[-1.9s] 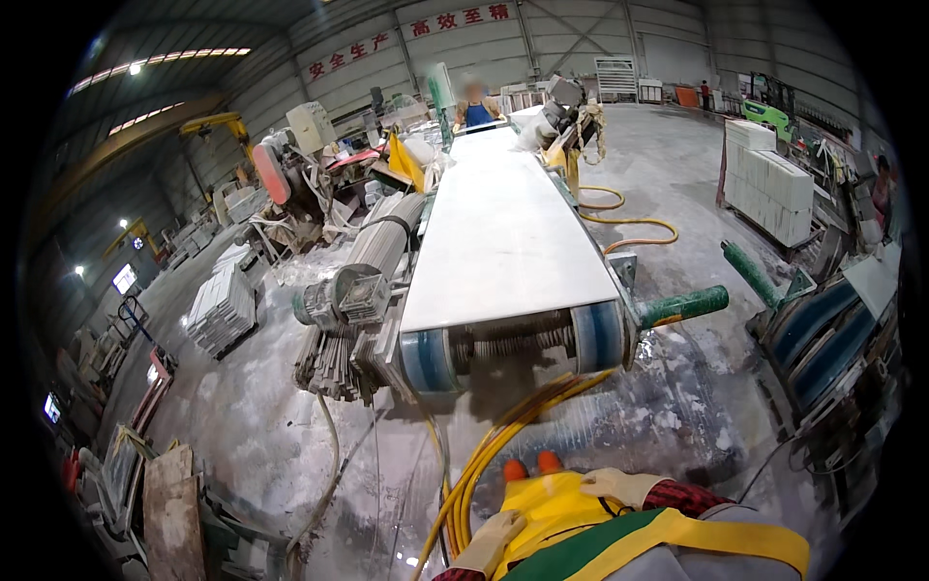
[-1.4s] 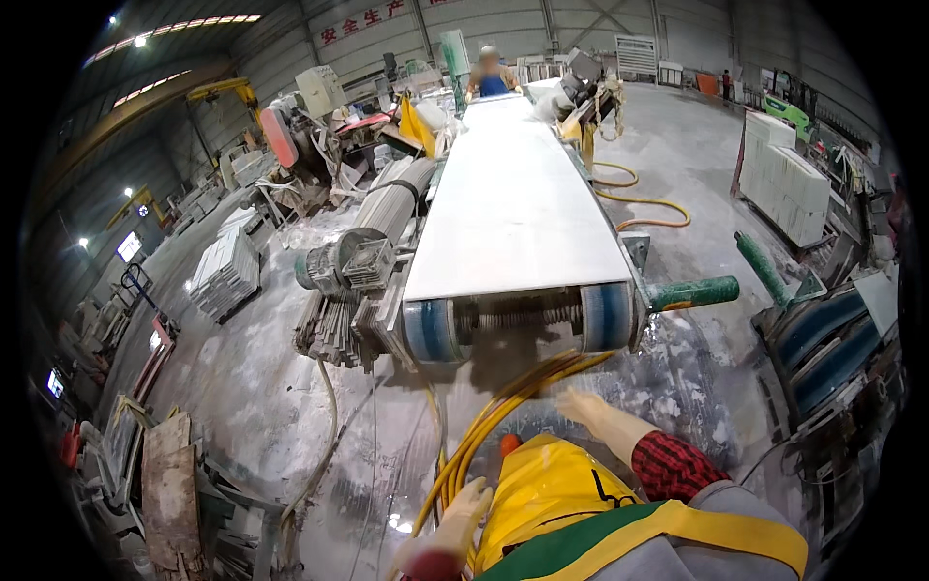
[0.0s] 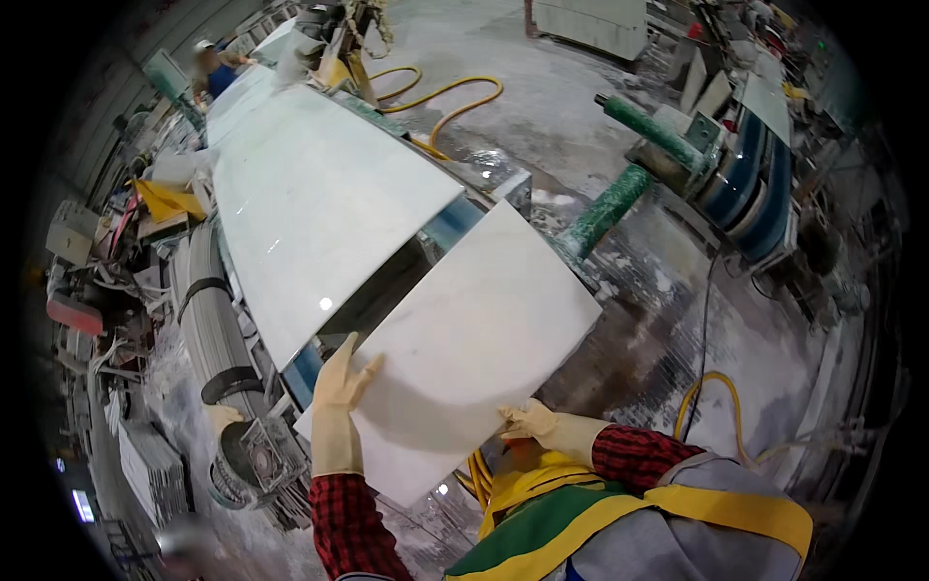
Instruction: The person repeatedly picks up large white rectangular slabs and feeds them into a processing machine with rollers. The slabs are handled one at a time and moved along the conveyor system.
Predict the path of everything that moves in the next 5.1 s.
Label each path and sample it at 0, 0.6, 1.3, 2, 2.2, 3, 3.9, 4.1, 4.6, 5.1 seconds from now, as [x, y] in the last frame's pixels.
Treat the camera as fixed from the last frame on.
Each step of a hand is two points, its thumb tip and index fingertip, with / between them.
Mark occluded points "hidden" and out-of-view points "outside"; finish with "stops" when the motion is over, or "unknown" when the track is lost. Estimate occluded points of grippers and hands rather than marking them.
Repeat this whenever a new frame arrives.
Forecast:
white rectangular stone slab: [457, 353] [520, 328] [762, 188] [773, 184] [772, 170] [776, 149] [775, 141] [776, 139] [779, 138] [764, 132]
left hand: [379, 364]/[352, 345] [382, 389]/[367, 390] [681, 189]/[665, 200] [718, 181]/[702, 193] [721, 173]/[705, 182] [715, 182]/[712, 196] [715, 167]/[717, 179] [718, 165]/[720, 176] [726, 165]/[729, 181] [638, 248]/[643, 267]
right hand: [499, 409]/[494, 409] [519, 399]/[512, 402] [769, 222]/[762, 219] [783, 247]/[780, 221] [779, 243]/[777, 227] [764, 246]/[749, 253] [768, 227]/[754, 227] [770, 224]/[757, 223] [774, 219]/[760, 219] [729, 228]/[716, 240]

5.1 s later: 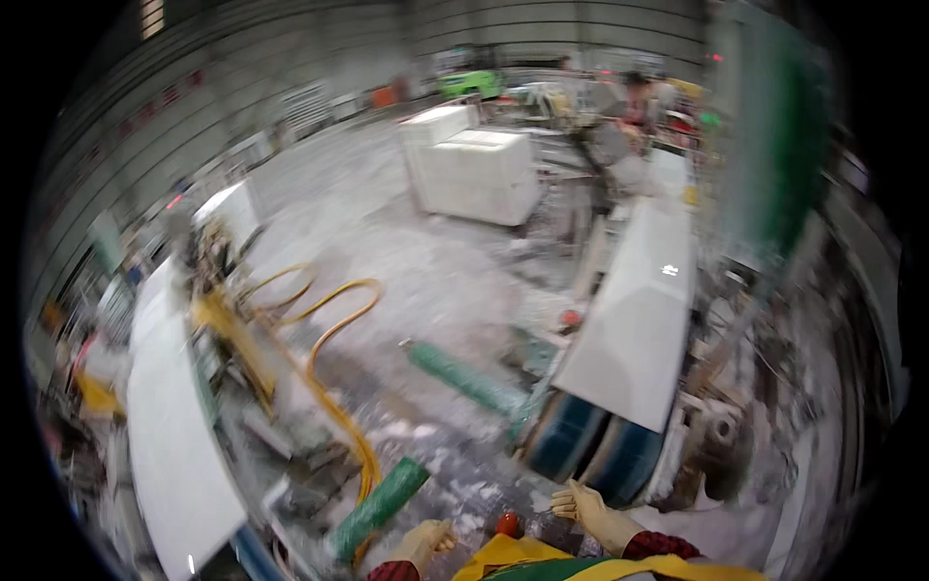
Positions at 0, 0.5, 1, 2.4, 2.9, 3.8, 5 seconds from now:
left hand: [450, 521]/[458, 539] outside outside outside outside stops
right hand: [575, 478]/[557, 495] [467, 546]/[463, 565] outside [260, 549]/[246, 534] [255, 540]/[243, 525] [257, 548]/[247, 532] [261, 551]/[252, 533]

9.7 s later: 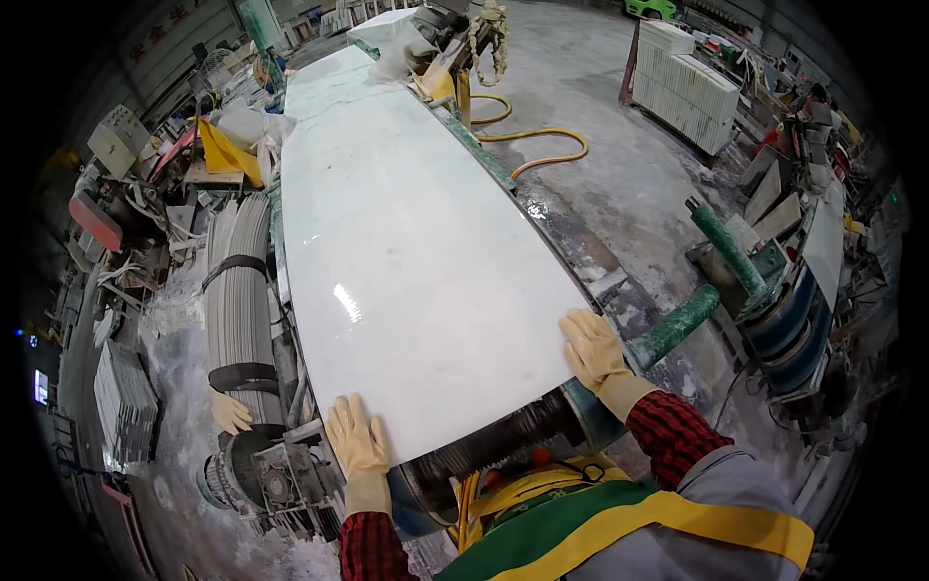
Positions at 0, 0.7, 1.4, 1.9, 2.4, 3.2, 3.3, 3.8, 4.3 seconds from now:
right hand: [572, 346]/[568, 321] [578, 347]/[572, 323] [580, 349]/[575, 327] [584, 351]/[579, 327] [585, 353]/[581, 327] [586, 357]/[582, 332] [587, 358]/[583, 333] [588, 360]/[584, 337] [590, 363]/[586, 341]

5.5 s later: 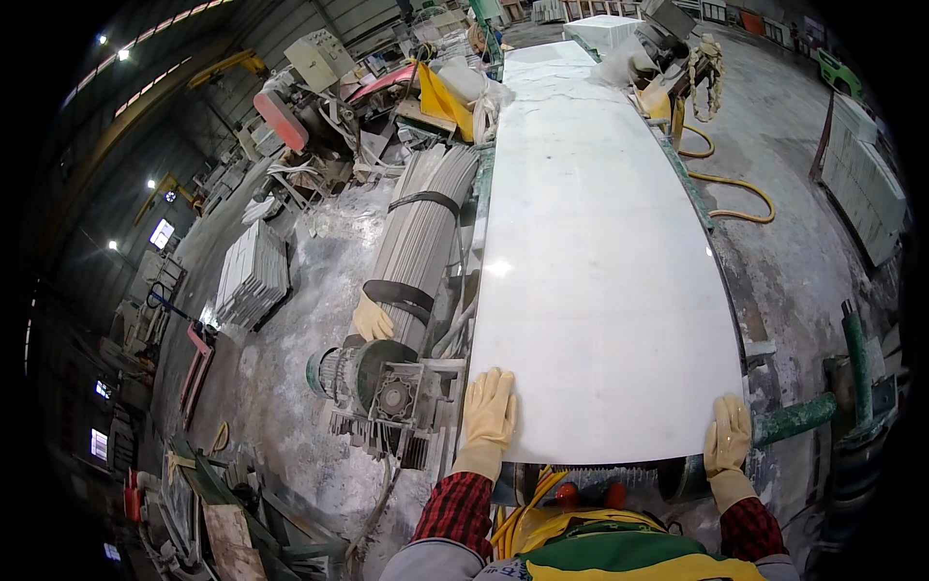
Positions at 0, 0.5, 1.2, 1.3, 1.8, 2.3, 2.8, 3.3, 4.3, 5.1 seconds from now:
white rectangular stone slab: [607, 379] [607, 379] [607, 379] [607, 379] [607, 379] [607, 379] [607, 379] [607, 379] [610, 402] [617, 437]
left hand: [514, 397]/[509, 375] [513, 401]/[509, 379] [517, 401]/[512, 379] [517, 402]/[512, 380] [516, 405]/[511, 383] [516, 408]/[510, 386] [515, 411]/[510, 389] [514, 414]/[509, 393] [511, 418]/[507, 398] [552, 432]/[554, 394]
right hand: [716, 426]/[723, 402] [718, 426]/[722, 403] [719, 427]/[726, 406] [720, 428]/[727, 407] [719, 432]/[726, 409] [719, 435]/[726, 413] [718, 439]/[725, 415] [718, 442]/[725, 418] [633, 487]/[612, 481] [619, 505]/[607, 503]

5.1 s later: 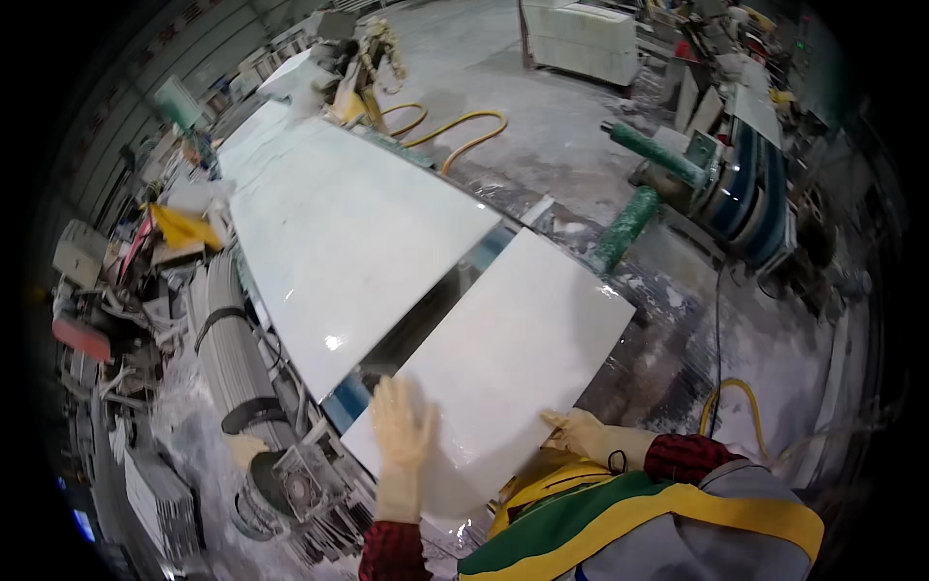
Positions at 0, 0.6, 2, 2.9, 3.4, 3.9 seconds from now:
white rectangular stone slab: [493, 370] [524, 356] [745, 227] [765, 166] [767, 162] [767, 153]
left hand: [430, 408]/[401, 380] [444, 397]/[421, 398] [709, 204]/[701, 218] [718, 187]/[716, 200] [722, 196]/[723, 213] [723, 182]/[727, 194]
right hand: [545, 411]/[538, 420] [547, 415]/[533, 410] [762, 255]/[761, 256] [775, 252]/[768, 259] [770, 242]/[757, 246] [768, 228]/[759, 230]

